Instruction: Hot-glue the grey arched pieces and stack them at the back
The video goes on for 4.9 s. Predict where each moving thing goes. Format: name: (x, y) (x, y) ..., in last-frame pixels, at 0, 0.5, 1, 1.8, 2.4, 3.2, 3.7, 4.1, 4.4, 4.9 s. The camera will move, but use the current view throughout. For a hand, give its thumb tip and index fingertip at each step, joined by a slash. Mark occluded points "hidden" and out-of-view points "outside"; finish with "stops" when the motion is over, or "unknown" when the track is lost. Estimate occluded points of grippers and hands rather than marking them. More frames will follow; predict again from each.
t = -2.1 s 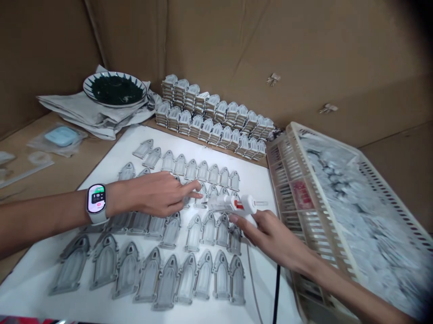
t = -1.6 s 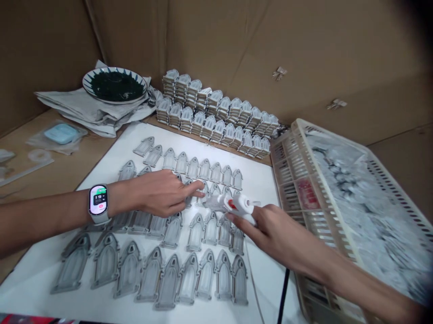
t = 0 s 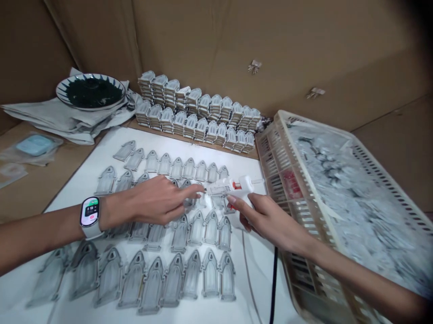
white hot glue gun with red trigger: (235, 187) (227, 191) (217, 186) (236, 199) (215, 200) (263, 192) (249, 190) (242, 190) (232, 184) (256, 197)
left hand: (182, 202)/(199, 191) (181, 202)/(201, 182) (176, 201)/(196, 176) unknown
right hand: (227, 195)/(246, 222) (226, 203)/(238, 216) (223, 198)/(244, 202) (228, 211)/(257, 232) (220, 211)/(243, 217) (254, 198)/(270, 226) (240, 196)/(257, 219) (240, 202)/(253, 215) (235, 196)/(251, 203) (249, 207)/(270, 230)

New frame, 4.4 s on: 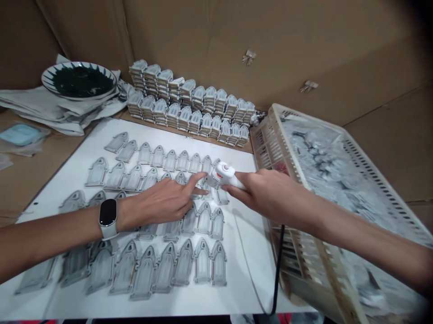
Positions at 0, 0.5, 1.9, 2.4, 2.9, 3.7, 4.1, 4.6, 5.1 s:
white hot glue gun with red trigger: (224, 175) (247, 187) (256, 190) (267, 189) (253, 184) (241, 181) (260, 195) (257, 194) (243, 202)
left hand: (184, 196)/(203, 173) (186, 196)/(207, 173) (187, 193)/(210, 179) (208, 194)/(225, 185) (200, 193)/(222, 176) (202, 191)/(218, 171) (205, 192)/(220, 174) (204, 194)/(220, 177) (202, 194)/(220, 177)
right hand: (226, 186)/(242, 193) (239, 196)/(259, 219) (253, 204)/(278, 218) (257, 192)/(269, 220) (246, 188)/(259, 218) (242, 194)/(258, 204) (250, 199)/(258, 222) (249, 202)/(263, 227) (251, 213)/(267, 221)

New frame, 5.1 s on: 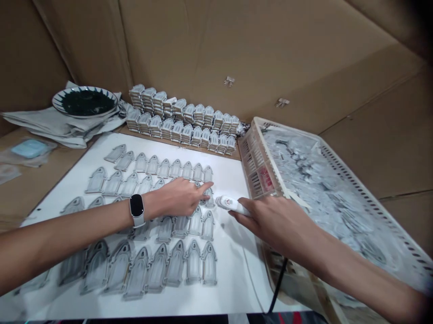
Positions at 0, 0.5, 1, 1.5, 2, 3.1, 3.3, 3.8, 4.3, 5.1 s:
white hot glue gun with red trigger: (229, 203) (321, 178) (147, 114) (139, 139) (130, 147) (111, 129) (128, 135) (131, 152) (123, 149) (141, 141)
left hand: (193, 198)/(210, 182) (176, 180)/(202, 160) (81, 159)/(97, 151) (93, 163)/(110, 149) (88, 166)/(108, 141) (92, 164)/(105, 138) (94, 162)/(108, 139) (96, 162)/(109, 139) (93, 163)/(110, 142) (99, 159)/(118, 141)
right hand: (236, 212)/(251, 220) (302, 199)/(334, 237) (144, 125)/(157, 146) (134, 145)/(142, 160) (127, 152)/(137, 166) (111, 146)/(131, 150) (122, 146)/(144, 157) (127, 160)/(142, 173) (120, 158)/(138, 170) (138, 150)/(154, 163)

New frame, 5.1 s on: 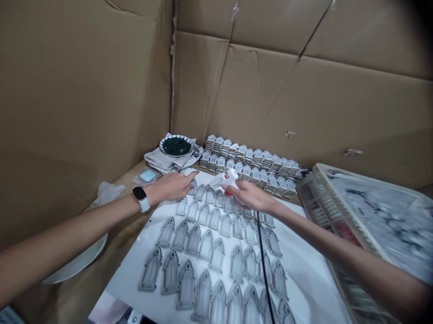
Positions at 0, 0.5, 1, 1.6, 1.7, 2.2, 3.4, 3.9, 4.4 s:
white hot glue gun with red trigger: (225, 179) (220, 186) (212, 182) (222, 182) (227, 185) (234, 189) (217, 192) (203, 183) (243, 188)
left hand: (187, 186)/(198, 174) (188, 196)/(202, 179) (187, 196)/(198, 180) (190, 193)/(201, 179) (190, 191)/(202, 178) (188, 190)/(206, 182) (187, 201)/(206, 182) (186, 202)/(194, 189) (195, 199)/(207, 189)
right hand: (223, 185)/(233, 198) (218, 190)/(225, 205) (212, 189)/(221, 198) (222, 191)/(236, 199) (226, 195)/(239, 203) (230, 196)/(243, 210) (214, 197)/(232, 211) (208, 193)/(220, 196) (239, 193)/(253, 208)

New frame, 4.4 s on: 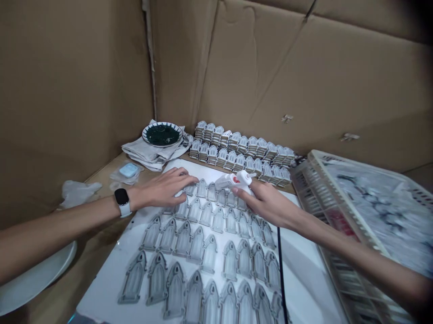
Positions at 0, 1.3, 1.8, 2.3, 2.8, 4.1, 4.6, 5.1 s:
white hot glue gun with red trigger: (236, 181) (210, 172) (234, 180) (229, 187) (221, 181) (235, 185) (222, 176) (251, 188)
left hand: (184, 194)/(197, 183) (187, 197)/(202, 173) (189, 196)/(207, 174) (189, 196)/(207, 174) (189, 196)/(206, 175) (200, 196)/(217, 182) (198, 197)/(213, 175) (199, 196)/(215, 176)
right hand: (232, 187)/(246, 201) (210, 180)/(224, 184) (228, 184)/(248, 203) (225, 190)/(239, 209) (218, 188)/(235, 203) (233, 191)/(241, 203) (224, 186)/(241, 191) (246, 194)/(262, 211)

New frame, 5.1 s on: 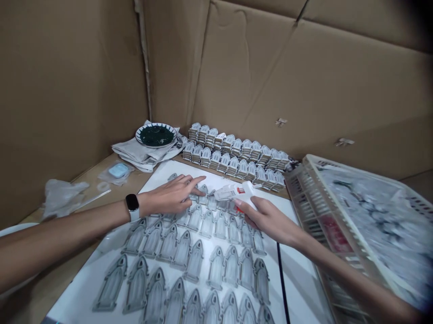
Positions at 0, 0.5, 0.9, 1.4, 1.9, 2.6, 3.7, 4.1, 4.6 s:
white hot glue gun with red trigger: (239, 192) (231, 195) (225, 195) (207, 185) (246, 192) (237, 194) (249, 199) (242, 203) (241, 202)
left hand: (188, 199)/(206, 179) (188, 198)/(206, 180) (187, 198)/(205, 182) (187, 197)/(198, 188) (197, 194)/(211, 178) (200, 200)/(218, 187) stops
right hand: (233, 198)/(250, 216) (225, 202)/(241, 220) (222, 201)/(240, 216) (215, 194)/(226, 201) (241, 198)/(258, 217) (235, 201)/(243, 215) (243, 204)/(260, 224) (235, 209)/(253, 227) (235, 208)/(252, 227)

